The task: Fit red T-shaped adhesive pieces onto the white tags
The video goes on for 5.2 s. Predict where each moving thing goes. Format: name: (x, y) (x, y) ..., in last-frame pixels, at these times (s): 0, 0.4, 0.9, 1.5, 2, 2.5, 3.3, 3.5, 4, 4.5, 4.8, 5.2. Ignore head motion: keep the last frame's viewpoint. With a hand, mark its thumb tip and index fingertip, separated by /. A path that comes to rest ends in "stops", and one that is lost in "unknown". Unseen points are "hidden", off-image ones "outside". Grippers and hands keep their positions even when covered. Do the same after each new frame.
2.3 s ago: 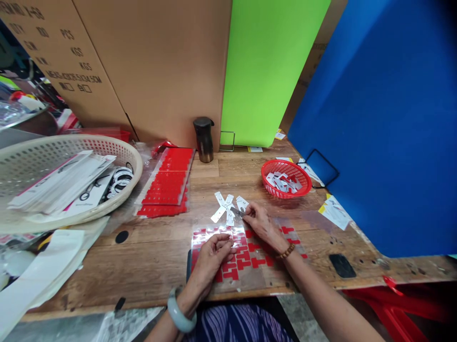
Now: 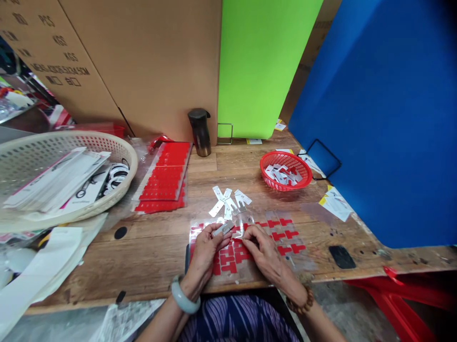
white notched tag: (223, 229) (223, 239) (226, 241) (226, 241) (226, 240) (224, 239) (226, 240) (226, 240) (226, 240) (225, 241) (226, 244) (229, 235)
left hand: (226, 232)/(221, 225) (228, 241)/(226, 232) (232, 243)/(230, 234) (232, 242)/(230, 234) (231, 241)/(230, 235) (235, 240)/(228, 235) (236, 242)/(229, 236) (236, 242)/(229, 236) (236, 242)/(229, 235) (234, 243)/(228, 235) (237, 243)/(230, 237) (231, 236)/(228, 230)
right hand: (247, 238)/(247, 246) (245, 234)/(248, 237) (242, 240)/(243, 242) (242, 241)/(243, 242) (242, 239)/(242, 242) (240, 240)/(241, 244) (244, 237)/(241, 240) (244, 238)/(241, 240) (243, 238)/(241, 240) (249, 229)/(245, 235) (236, 235)/(238, 244) (239, 235)/(243, 236)

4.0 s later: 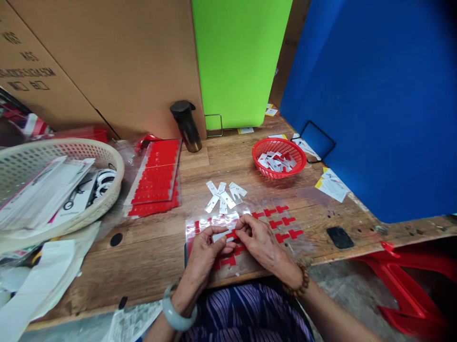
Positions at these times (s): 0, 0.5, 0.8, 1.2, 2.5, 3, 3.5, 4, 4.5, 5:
clear sheet of red T-shaped stickers: (243, 237) (243, 237) (243, 237) (243, 237) (243, 237) (243, 242) (241, 239) (244, 235) (241, 229) (240, 227)
white notched tag: (239, 190) (239, 190) (239, 190) (239, 190) (237, 209) (215, 241) (219, 229) (225, 217) (226, 211) (224, 210)
left hand: (232, 236)/(226, 230) (231, 237)/(225, 230) (232, 238)/(227, 231) (226, 231)/(224, 225) (214, 218)/(216, 218) (219, 243)/(215, 234) (225, 234)/(221, 225) (230, 223)/(225, 213) (230, 216)/(226, 207) (227, 215)/(223, 207)
right hand: (240, 231)/(238, 233) (245, 221)/(242, 228) (232, 230)/(235, 238) (234, 229)/(239, 229) (248, 201)/(244, 203) (256, 233)/(251, 233) (246, 234)/(245, 239) (247, 233)/(241, 235) (247, 224)/(245, 227) (253, 225)/(255, 228)

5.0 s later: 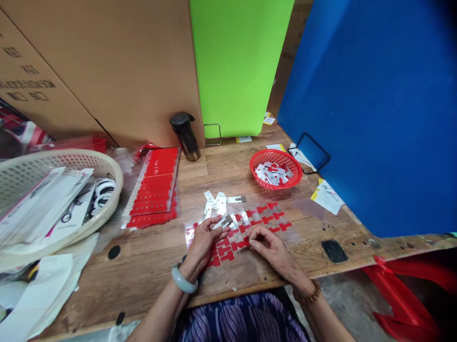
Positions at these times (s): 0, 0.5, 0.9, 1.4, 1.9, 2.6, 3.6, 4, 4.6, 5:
white notched tag: (222, 222) (228, 238) (228, 242) (229, 243) (229, 240) (225, 240) (224, 243) (223, 243) hidden hidden
red T-shaped adhesive piece: (243, 244) (236, 237) (234, 242) (235, 243) (235, 243) (233, 242) (232, 242) (232, 244) hidden hidden
left hand: (225, 228)/(221, 219) (235, 246)/(229, 232) (236, 249)/(231, 234) (237, 250)/(232, 235) (238, 246)/(233, 236) (234, 244)/(227, 235) (232, 246)/(225, 238) (233, 246)/(226, 238) (230, 241)/(227, 235) (229, 242)/(227, 238)
right hand: (250, 241)/(252, 244) (243, 236)/(245, 238) (241, 240)/(243, 243) (242, 240)/(244, 243) (242, 240)/(243, 242) (241, 242)/(240, 246) (240, 238)/(237, 240) (239, 232)/(236, 236) (267, 187)/(261, 188) (243, 203)/(242, 202)

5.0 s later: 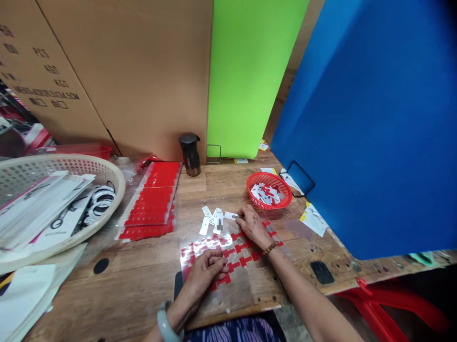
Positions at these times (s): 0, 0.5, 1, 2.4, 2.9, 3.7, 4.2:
white notched tag: (233, 217) (225, 255) (207, 243) (208, 238) (206, 236) (214, 251) (215, 251)
left hand: (226, 258)/(223, 255) (229, 257)/(225, 251) (207, 241)/(202, 244) (207, 237)/(206, 236) (205, 237)/(204, 234) (216, 252)/(216, 245) (221, 251)/(220, 245)
right hand: (239, 220)/(239, 219) (233, 251)/(234, 252) (230, 237)/(228, 241) (226, 241)/(221, 243) (226, 242)/(225, 248) (228, 248)/(229, 250) (230, 250)/(229, 251)

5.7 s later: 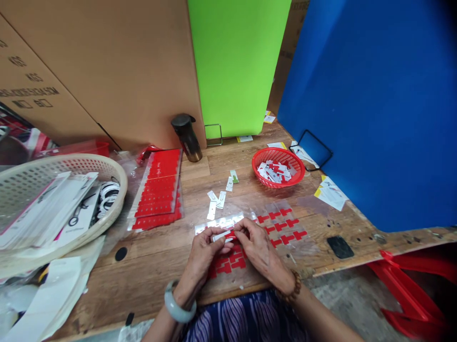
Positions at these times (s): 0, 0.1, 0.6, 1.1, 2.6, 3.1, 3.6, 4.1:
white notched tag: (234, 177) (234, 177) (234, 177) (234, 177) (228, 222) (217, 226) stops
left hand: (231, 238)/(224, 231) (231, 238)/(224, 232) (231, 238)/(225, 232) (232, 236)/(228, 232) (227, 228)/(224, 225) (218, 225)/(213, 227) (222, 227)/(215, 226) (222, 230)/(216, 225)
right hand: (239, 232)/(237, 236) (239, 232)/(237, 236) (238, 232)/(236, 237) (235, 230)/(234, 230) (234, 215)/(234, 216) (241, 234)/(237, 238) stops

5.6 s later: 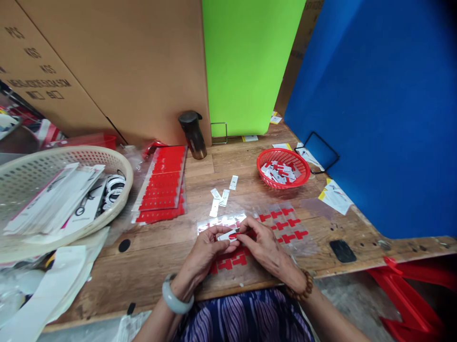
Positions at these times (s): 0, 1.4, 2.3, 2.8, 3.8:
right hand: (241, 236)/(241, 236) (242, 237)/(242, 242) (244, 231)/(242, 234) (242, 230)/(239, 231) (249, 189)/(246, 185)

